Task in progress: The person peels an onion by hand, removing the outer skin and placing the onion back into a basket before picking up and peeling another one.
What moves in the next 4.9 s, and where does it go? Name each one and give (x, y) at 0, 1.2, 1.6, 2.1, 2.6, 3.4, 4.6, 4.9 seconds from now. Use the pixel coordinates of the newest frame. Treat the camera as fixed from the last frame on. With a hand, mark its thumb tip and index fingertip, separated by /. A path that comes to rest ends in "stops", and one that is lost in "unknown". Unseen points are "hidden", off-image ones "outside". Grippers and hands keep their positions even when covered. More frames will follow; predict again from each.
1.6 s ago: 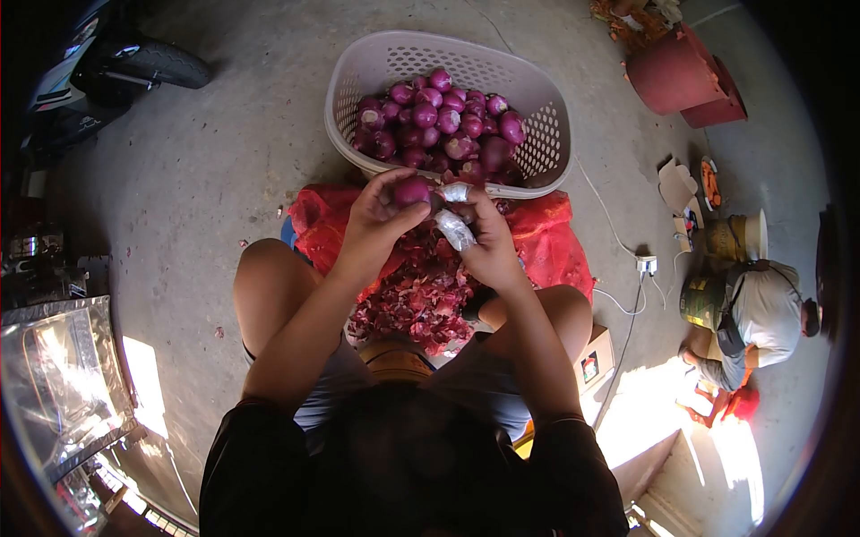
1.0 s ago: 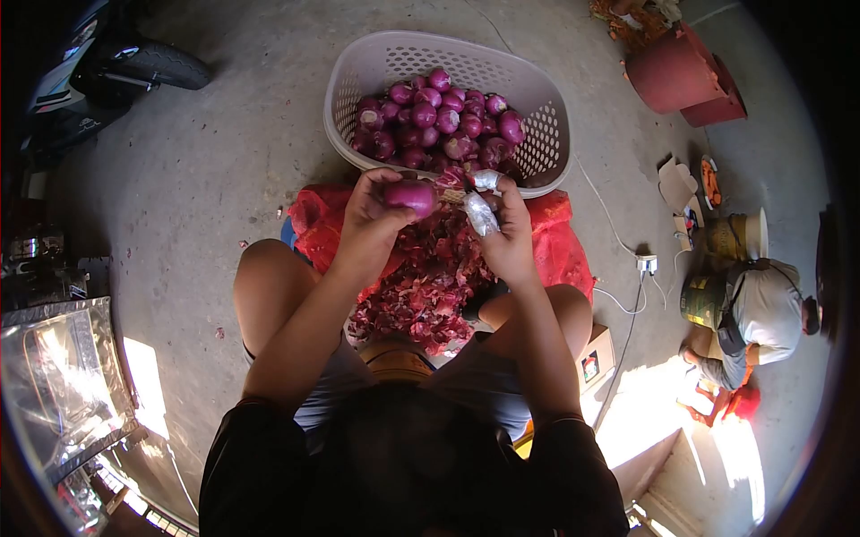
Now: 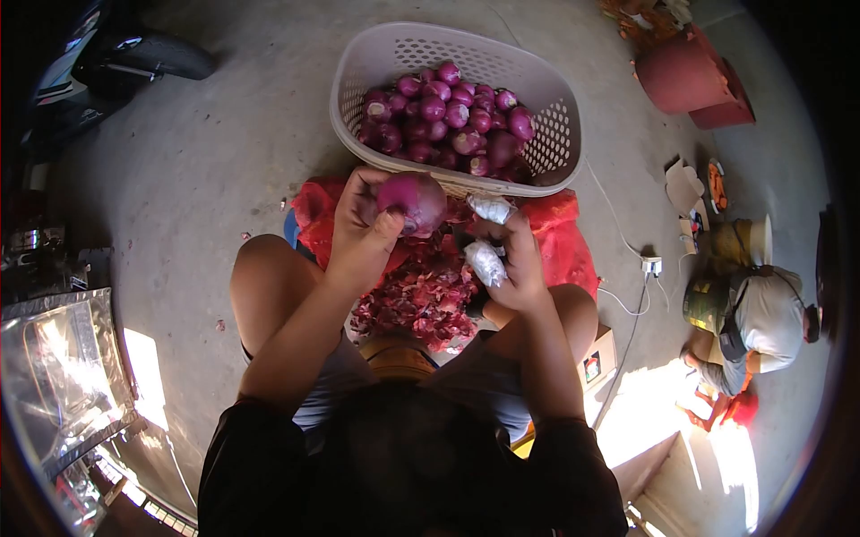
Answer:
small dark-handled knife: (464, 236) (455, 233) (459, 232) (454, 206) (458, 216) hidden (462, 214) (462, 216)
left hand: (385, 214)/(394, 178) (401, 193)/(398, 186) (399, 193)/(401, 187) (409, 188)/(400, 183) (402, 181)/(405, 170) (402, 190)/(403, 167) (436, 213)/(424, 167) (436, 216)/(426, 169)
right hand: (461, 253)/(479, 202) (437, 251)/(447, 207) (438, 242)/(448, 204) (445, 227)/(454, 192) (445, 230)/(462, 184) (470, 200)/(480, 176) (466, 239)/(468, 193) (462, 243)/(461, 198)

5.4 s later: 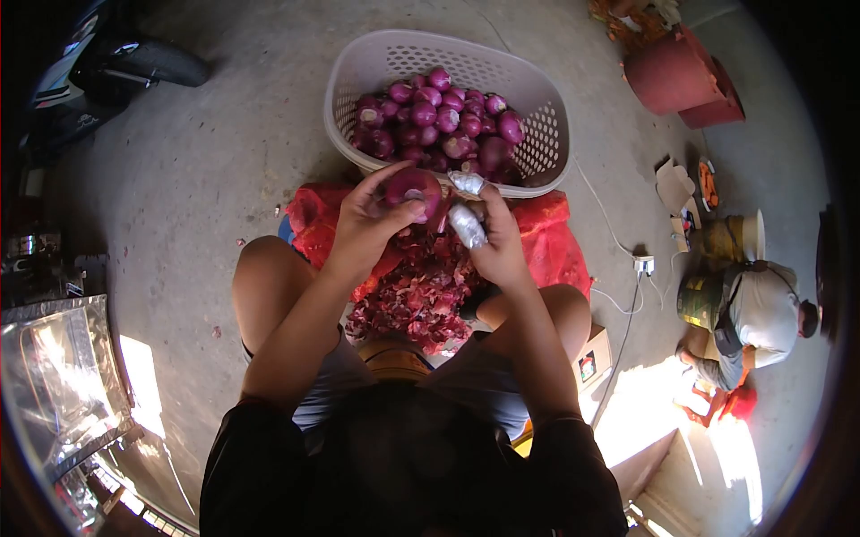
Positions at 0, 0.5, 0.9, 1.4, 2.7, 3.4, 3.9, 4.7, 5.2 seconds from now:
purple onion: (413, 193) (415, 194) (418, 195) (411, 187) (390, 178) (398, 186) (404, 188) (390, 187) (384, 182)
small dark-handled knife: (464, 199) (453, 215) hidden hidden (450, 236) (469, 231) (477, 213) (470, 223) (467, 229)
right hand: (452, 222)/(465, 178) (447, 239)/(450, 198) (454, 212)/(459, 181) (453, 223)/(468, 176) (445, 257)/(442, 207) (447, 249)/(450, 204) (446, 226)/(469, 172) (466, 230)/(466, 195) (444, 246)/(463, 202)

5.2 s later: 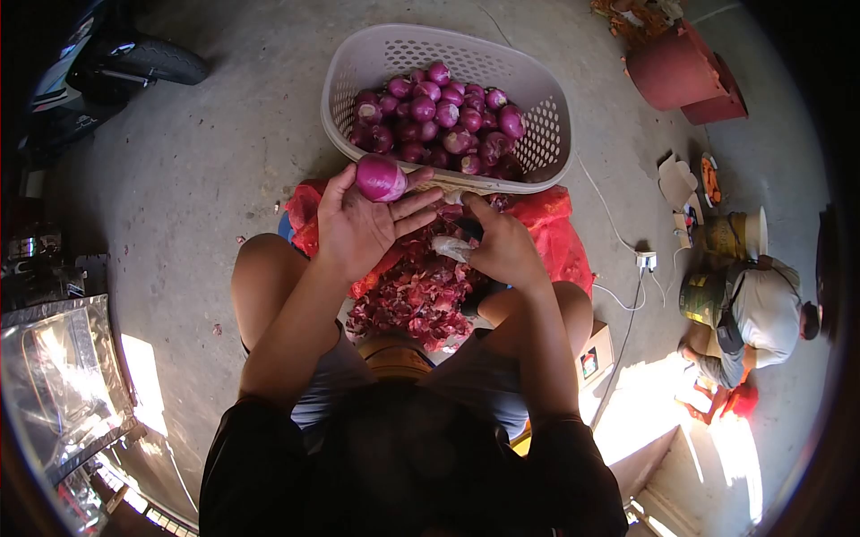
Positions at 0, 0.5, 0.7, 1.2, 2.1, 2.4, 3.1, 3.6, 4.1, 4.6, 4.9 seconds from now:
purple onion: (380, 179) (397, 185) (394, 188) (394, 188) (387, 187) (370, 177) (423, 219) (408, 138) hidden hidden hidden
small dark-handled knife: (466, 226) (454, 232) (453, 231) (454, 230) (456, 226) (459, 228) (476, 219) (475, 224) (459, 223) (429, 235) (398, 232)
red mesh sack: (305, 220) (305, 220) (305, 220) (305, 220) (305, 220) (305, 220) (305, 220) (305, 220) (336, 222) (345, 231) (339, 239)
left hand: (347, 164)/(409, 161) (364, 172)/(421, 168) (364, 171)/(418, 169) (367, 172)/(415, 171) (365, 167)/(408, 170) (348, 164)/(390, 162) (418, 200)/(423, 193) (385, 162)/(395, 155) (371, 249)/(361, 234) (360, 209)/(354, 206) (376, 211)/(367, 200)
right hand: (443, 243)/(462, 198) (434, 249)/(453, 202) (437, 246)/(457, 204) (443, 245)/(458, 201) (444, 239)/(467, 195) (446, 240)/(467, 198) (464, 231)/(480, 193) (462, 234)/(480, 199) (457, 243)/(465, 217) (419, 256)/(438, 214) (385, 245)/(406, 214)

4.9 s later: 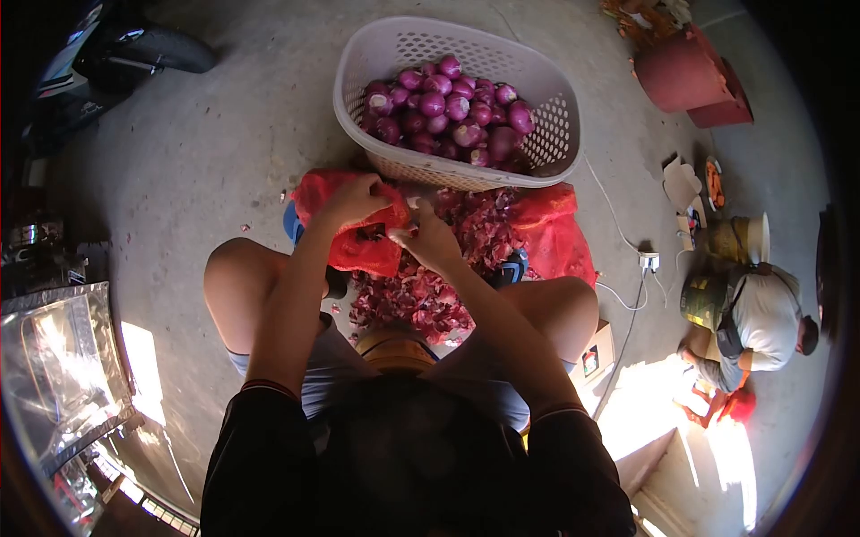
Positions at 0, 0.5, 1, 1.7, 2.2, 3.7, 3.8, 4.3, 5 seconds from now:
red onion with papery skin: hidden hidden hidden hidden hidden (417, 195) (419, 190) (413, 193) (399, 216)
small dark-handled knife: (407, 222) (414, 208) (413, 211) (426, 209) (435, 207) (441, 205) (441, 200) (442, 205) (431, 220)
red mesh sack: (349, 226) (349, 225) (345, 220) (349, 217) (349, 217) (333, 203) stops
left hand: (385, 200)/(376, 189) (351, 273)/(348, 273) (372, 236)/(375, 215) (374, 240)/(371, 237) (378, 241)/(375, 238) (407, 167)/(434, 182) (405, 160)/(434, 180) (400, 147)/(432, 174) (408, 181)/(421, 188)
right hand: (394, 234)/(416, 204) (403, 223)/(419, 205) (402, 225)/(417, 206) (414, 224)/(427, 200) (422, 222)/(434, 198) (448, 228)/(452, 181) (449, 225)/(450, 181) (447, 233)/(444, 184) (439, 241)/(425, 198)

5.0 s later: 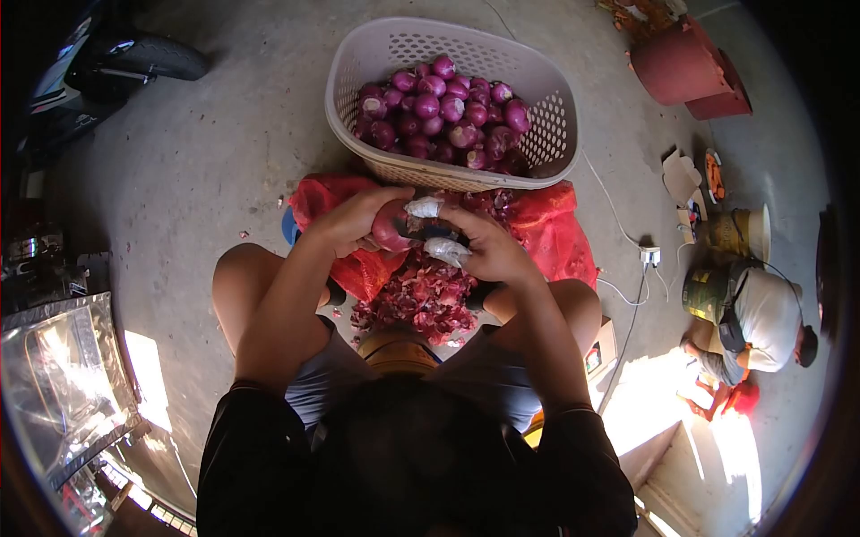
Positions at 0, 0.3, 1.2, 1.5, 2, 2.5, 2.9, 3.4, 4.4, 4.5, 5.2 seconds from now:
red onion with papery skin: (395, 226) (402, 214) (415, 183) (409, 185) (397, 174) (409, 169) (418, 173) (402, 172) (399, 189) (405, 197) (398, 170)
small dark-handled knife: (427, 230) (433, 218) (448, 186) (452, 182) (429, 205) (439, 193) (438, 193) (428, 195) (438, 205) (436, 195) (447, 207)
left hand: (403, 190)/(416, 196) (394, 179)/(410, 189) (390, 170)/(411, 147) (392, 180)/(406, 143) (381, 170)/(392, 138) (398, 183)/(414, 140) (396, 176)/(418, 147) (380, 173)/(407, 148) (380, 176)/(408, 165) (384, 182)/(413, 170) (400, 183)/(404, 146)
right hand: (436, 250)/(420, 207) (437, 242)/(429, 204) (444, 207)/(443, 171) (449, 204)/(448, 169) (442, 231)/(441, 181) (447, 221)/(460, 168) (441, 216)/(453, 168) (433, 220)/(441, 171) (437, 228)/(430, 183) (438, 222)/(430, 180) (456, 223)/(451, 181)

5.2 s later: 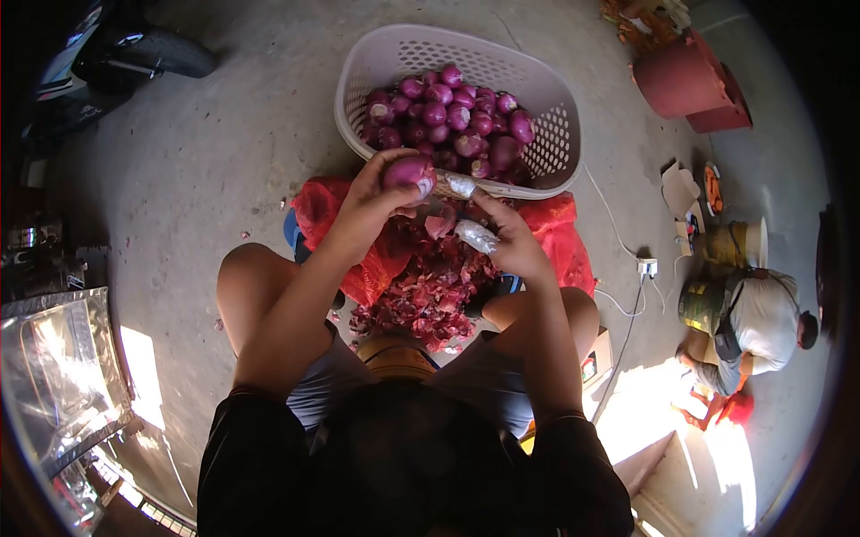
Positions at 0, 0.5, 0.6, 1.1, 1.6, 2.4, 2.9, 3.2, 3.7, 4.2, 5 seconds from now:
red onion with papery skin: (408, 177) (416, 177) (415, 175) (413, 175) (409, 173) (408, 170) (402, 166) (396, 162) (403, 177) stops
small dark-handled knife: (454, 215) (441, 201) (438, 198) (438, 192) (459, 183) (450, 185) (439, 207) (440, 207) (437, 216) (439, 215) (428, 207)
left hand: (410, 190)/(415, 154) (412, 195)/(413, 152) (411, 195)/(412, 150) (417, 198)/(410, 150) (412, 192)/(408, 147) (390, 163)/(404, 140) (407, 165)/(403, 139) (391, 155)/(396, 142) (375, 147)/(420, 166) (377, 149)/(421, 167) (381, 152)/(421, 174)
right hand: (462, 232)/(459, 189) (449, 227)/(455, 178) (445, 225)/(453, 176) (443, 221)/(447, 179) (456, 209)/(459, 172) (451, 212)/(450, 179) (441, 227)/(434, 197) (443, 230)/(434, 199) (438, 234)/(431, 207) (445, 235)/(438, 206) (435, 234)/(437, 191)

